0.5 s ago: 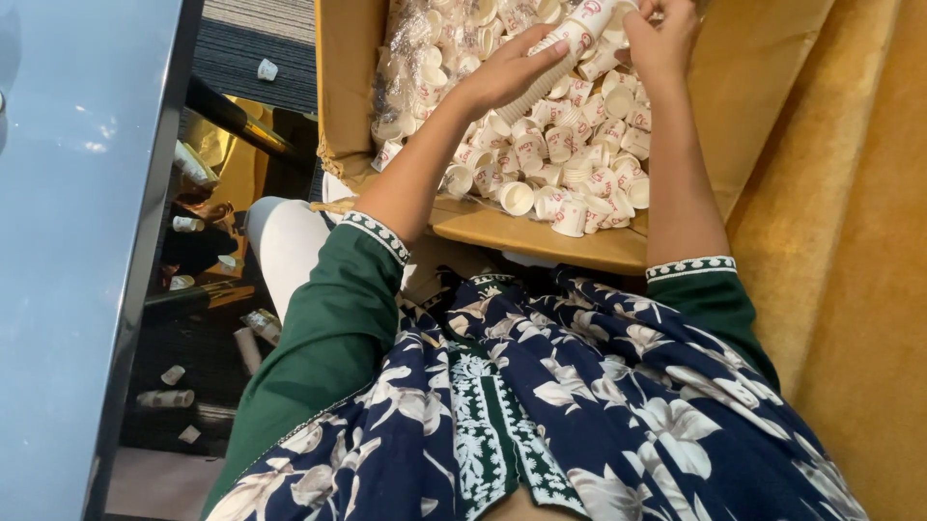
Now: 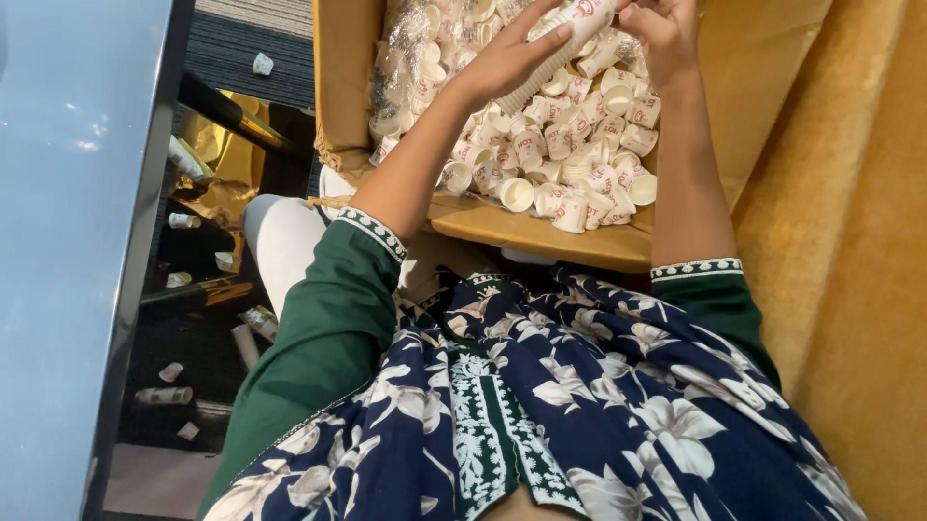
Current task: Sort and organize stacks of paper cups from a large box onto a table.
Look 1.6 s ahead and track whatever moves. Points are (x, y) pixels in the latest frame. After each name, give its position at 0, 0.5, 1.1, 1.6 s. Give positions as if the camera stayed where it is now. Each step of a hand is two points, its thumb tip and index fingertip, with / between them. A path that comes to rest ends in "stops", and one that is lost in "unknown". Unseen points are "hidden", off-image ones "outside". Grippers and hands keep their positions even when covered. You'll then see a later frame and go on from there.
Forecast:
stack of white paper cups: (555, 54) (542, 57) (542, 29) (535, 35)
left hand: (567, 35)/(565, 2) (562, 32)/outside outside outside/(553, 1)
right hand: (628, 12)/(623, 4) (626, 34)/(603, 23) (628, 75)/(626, 61) (589, 125)/(585, 87)

